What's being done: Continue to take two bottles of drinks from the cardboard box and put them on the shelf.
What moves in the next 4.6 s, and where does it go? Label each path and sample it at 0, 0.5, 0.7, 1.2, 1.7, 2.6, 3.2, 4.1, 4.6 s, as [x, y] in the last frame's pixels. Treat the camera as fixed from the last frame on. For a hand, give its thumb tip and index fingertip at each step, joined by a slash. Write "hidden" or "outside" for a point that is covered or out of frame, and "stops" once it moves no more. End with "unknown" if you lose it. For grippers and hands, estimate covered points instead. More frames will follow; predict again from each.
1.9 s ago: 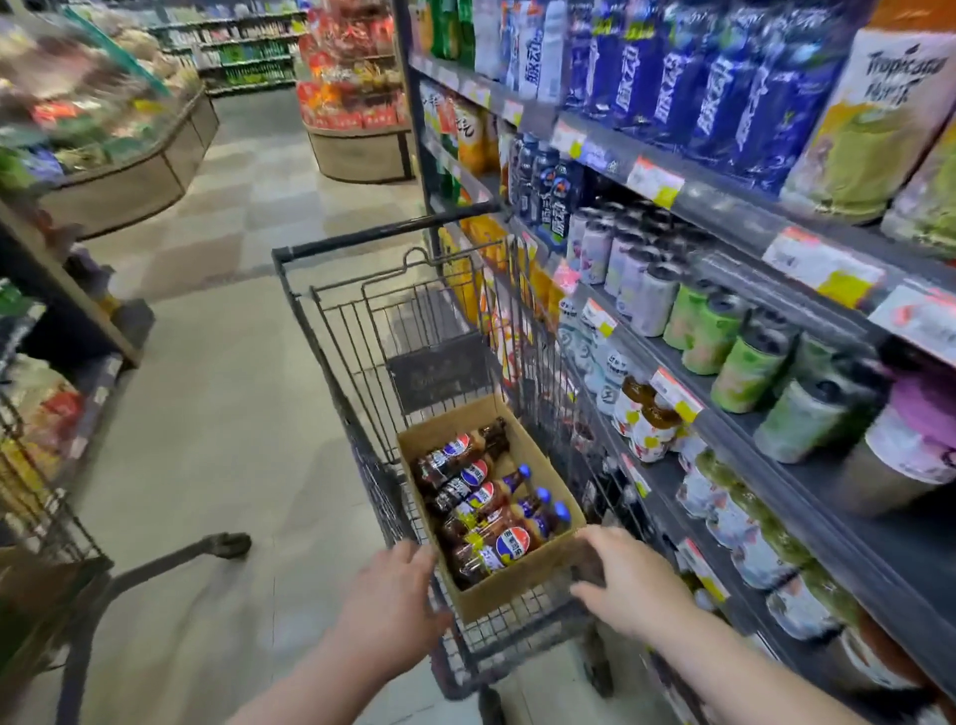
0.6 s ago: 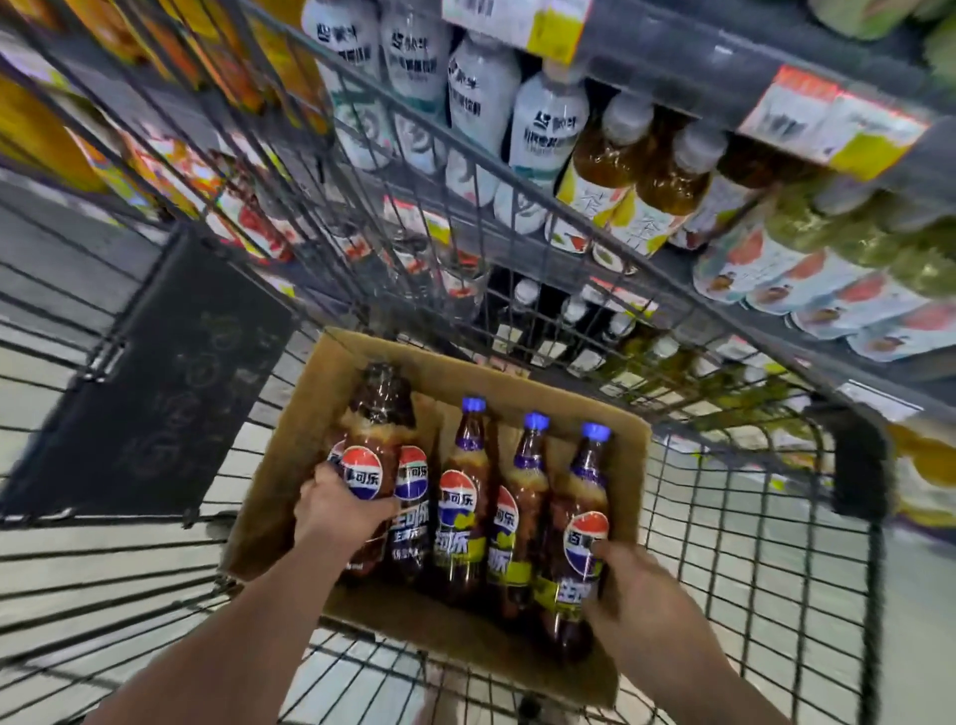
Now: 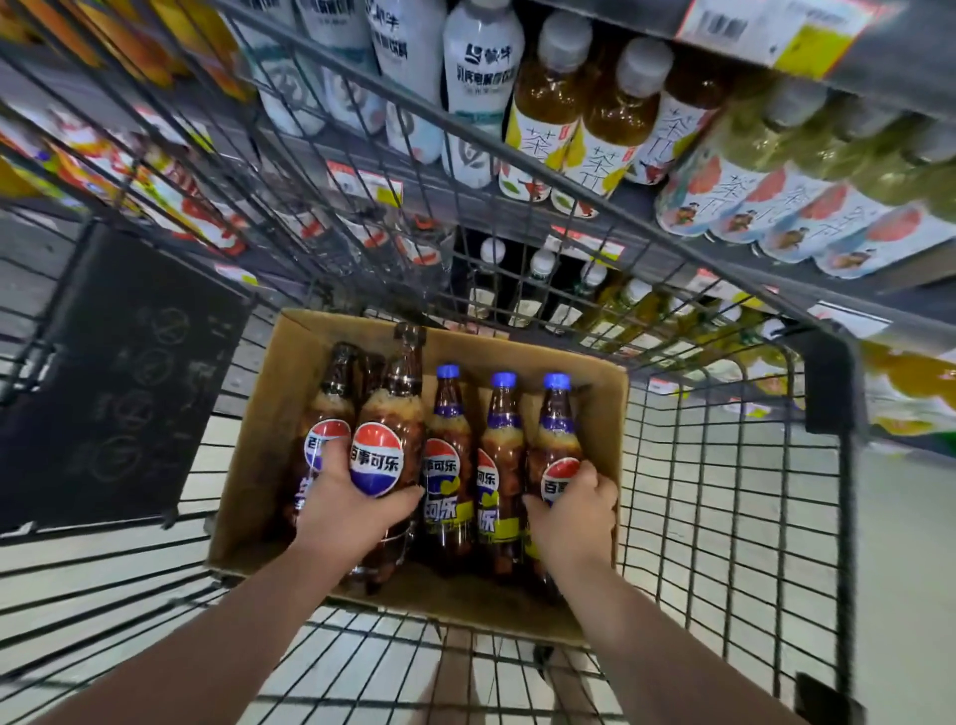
black-capped Pepsi bottle: [382, 456] [386, 459] [387, 464] [340, 446] hidden hidden hidden hidden hidden
blue-capped lemon Pepsi bottle: [556, 475] [542, 478] [540, 482] [663, 455] outside hidden hidden hidden hidden
left hand: [420, 493]/[370, 443] [429, 495]/[381, 436] [429, 500]/[383, 438] [425, 483]/[342, 410] outside unknown
right hand: [528, 494]/[584, 460] [515, 499]/[569, 461] [502, 503]/[561, 476] [606, 476]/[664, 440] outside unknown

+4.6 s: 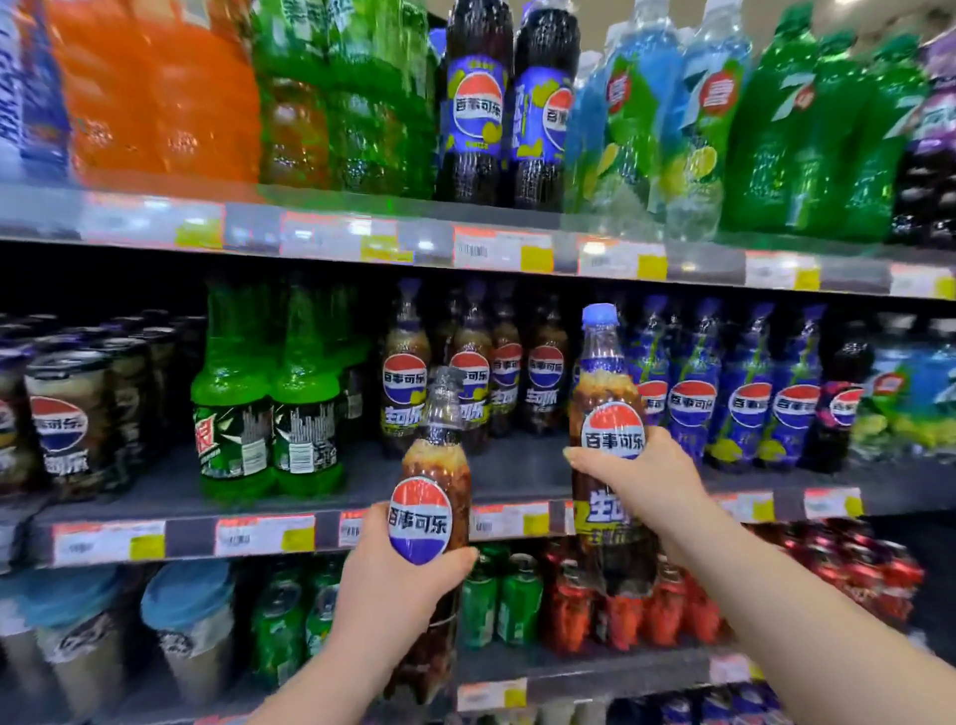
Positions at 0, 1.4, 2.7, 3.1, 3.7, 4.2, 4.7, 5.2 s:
black-capped Pepsi bottle: [429, 531] [462, 449] [483, 391] [515, 381] [522, 379] [517, 379] [516, 378] [524, 375]
blue-capped lemon Pepsi bottle: [609, 448] [558, 376] [569, 374] stops
left hand: [477, 548]/[423, 522] [498, 460]/[442, 435] [521, 410]/[466, 381] [556, 393]/[497, 372] [557, 409]/[491, 380] [540, 423]/[494, 410] [530, 427]/[494, 416] [524, 421]/[487, 415]
right hand: [563, 453]/[599, 446] [532, 407]/[573, 375] [547, 416]/[585, 363] [579, 444]/[583, 409] [584, 439]/[588, 409] [579, 442]/[581, 414] [570, 441]/[571, 416] [559, 432]/[564, 411]

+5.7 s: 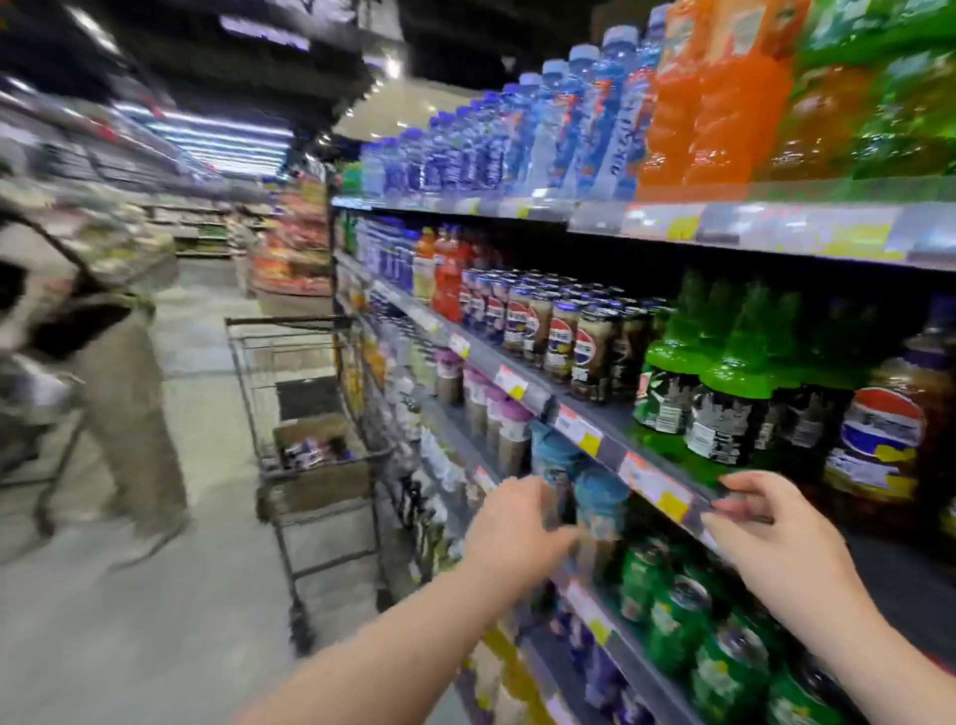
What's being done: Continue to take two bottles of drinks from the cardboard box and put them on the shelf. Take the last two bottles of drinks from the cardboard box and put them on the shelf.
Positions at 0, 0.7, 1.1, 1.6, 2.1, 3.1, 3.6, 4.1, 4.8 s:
blue-capped lemon Pepsi bottle: hidden [313, 466] [313, 466] [313, 466] [313, 466] [317, 477] [329, 445] [337, 449] [339, 448]
left hand: [584, 524]/[547, 505] [222, 495]/[203, 487] [225, 451]/[211, 446] [265, 404]/[257, 401] [281, 402]/[278, 401] [299, 452]/[302, 451] [301, 457]/[304, 458] [313, 467]/[309, 460] [320, 474]/[309, 476]
right hand: [698, 516]/[711, 485] [311, 464]/[324, 445] [299, 431]/[309, 422] [312, 395]/[317, 390] [313, 402]/[324, 402] [303, 466]/[318, 478] [316, 434]/[337, 441] [325, 439]/[343, 444] [326, 440]/[342, 442]

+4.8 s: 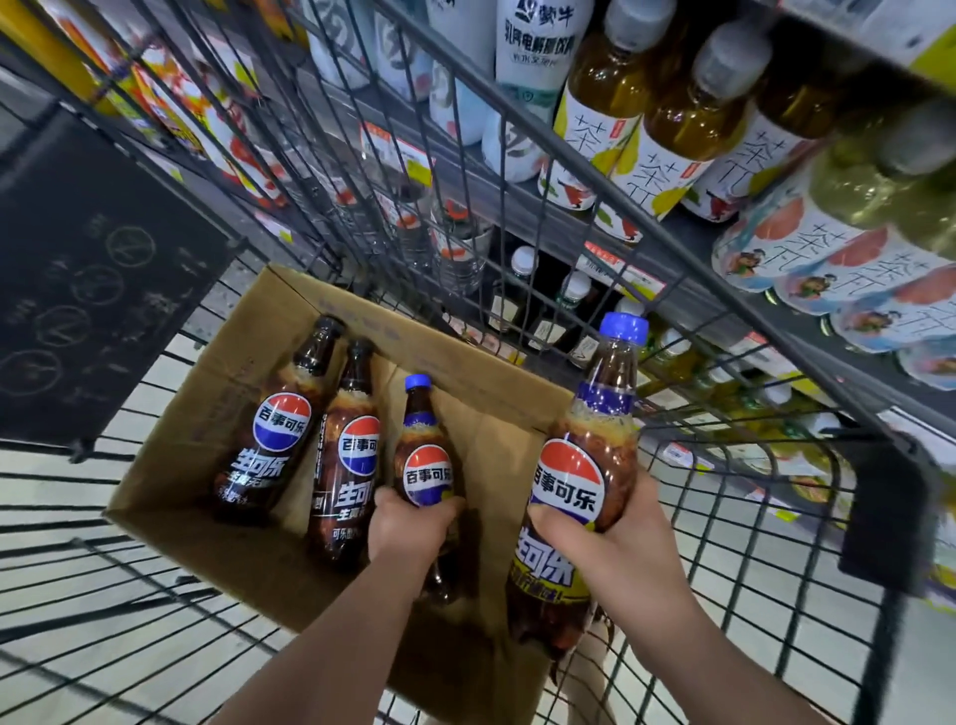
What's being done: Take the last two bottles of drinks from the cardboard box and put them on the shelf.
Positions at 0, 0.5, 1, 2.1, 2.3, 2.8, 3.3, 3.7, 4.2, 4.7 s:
blue-capped lemon Pepsi bottle: [580, 486] [915, 716] hidden hidden hidden hidden hidden hidden hidden hidden
blue-capped lemon Pepsi bottle: [427, 481] [417, 543] hidden hidden hidden hidden hidden hidden hidden hidden
left hand: [462, 494]/[406, 492] [487, 645]/[410, 556] unknown
right hand: [527, 512]/[575, 461] outside/[893, 627] unknown

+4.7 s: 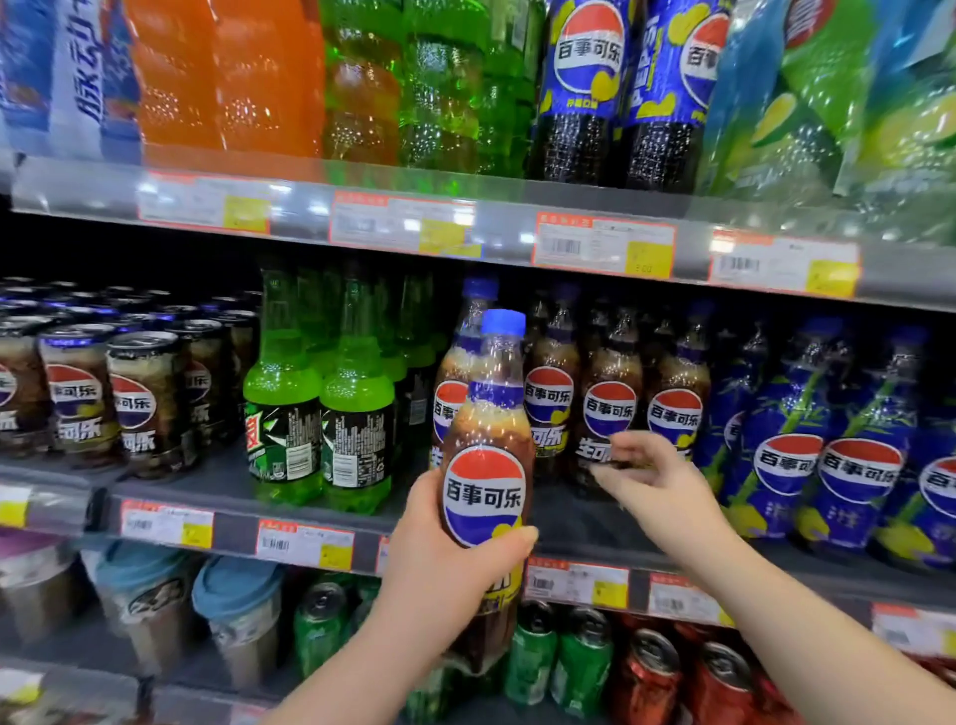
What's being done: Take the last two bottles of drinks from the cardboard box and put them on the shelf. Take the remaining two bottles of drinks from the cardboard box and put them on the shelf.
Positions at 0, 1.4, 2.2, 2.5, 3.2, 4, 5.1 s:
blue-capped lemon Pepsi bottle: [485, 490] [555, 414] stops
left hand: [541, 537]/[488, 485] [574, 479]/[520, 428] [548, 516]/[502, 467] [293, 648]/[255, 618] unknown
right hand: [589, 464]/[603, 435] [663, 542]/[668, 521] [648, 546]/[659, 525] [443, 603]/[443, 579] outside outside outside

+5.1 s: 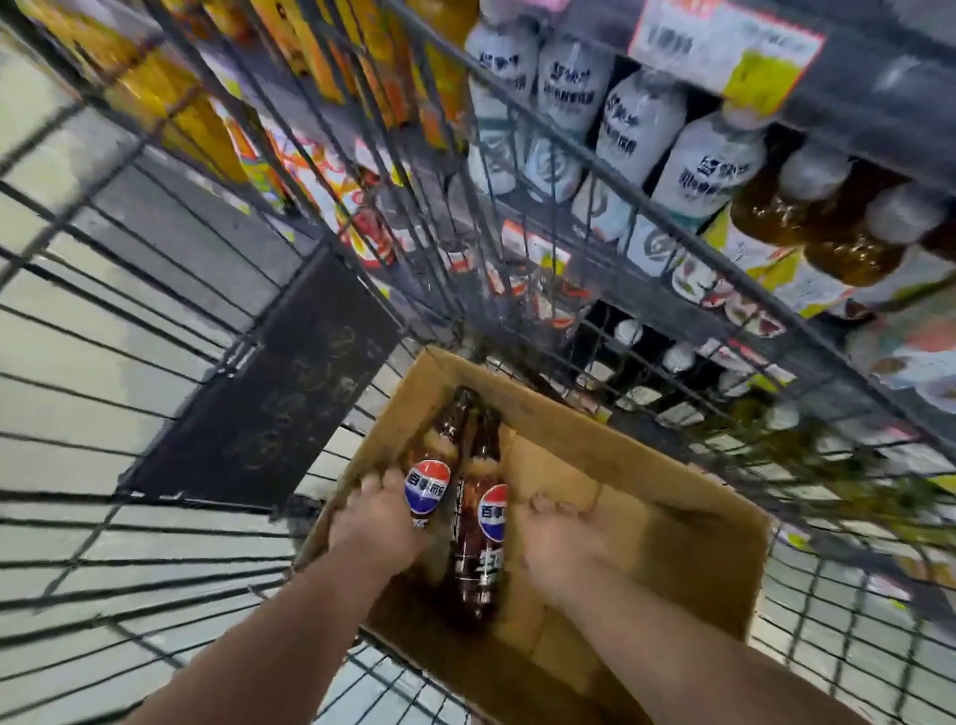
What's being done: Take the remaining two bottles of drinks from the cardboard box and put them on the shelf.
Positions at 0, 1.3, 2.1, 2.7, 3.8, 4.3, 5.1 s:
black-capped Pepsi bottle: [481, 517] [571, 572] hidden hidden hidden hidden hidden
black-capped Pepsi bottle: [430, 471] [432, 475] outside hidden hidden hidden hidden
left hand: [437, 527]/[392, 460] [456, 506]/[396, 471] outside unknown
right hand: [525, 559]/[524, 504] [536, 600]/[572, 555] unknown

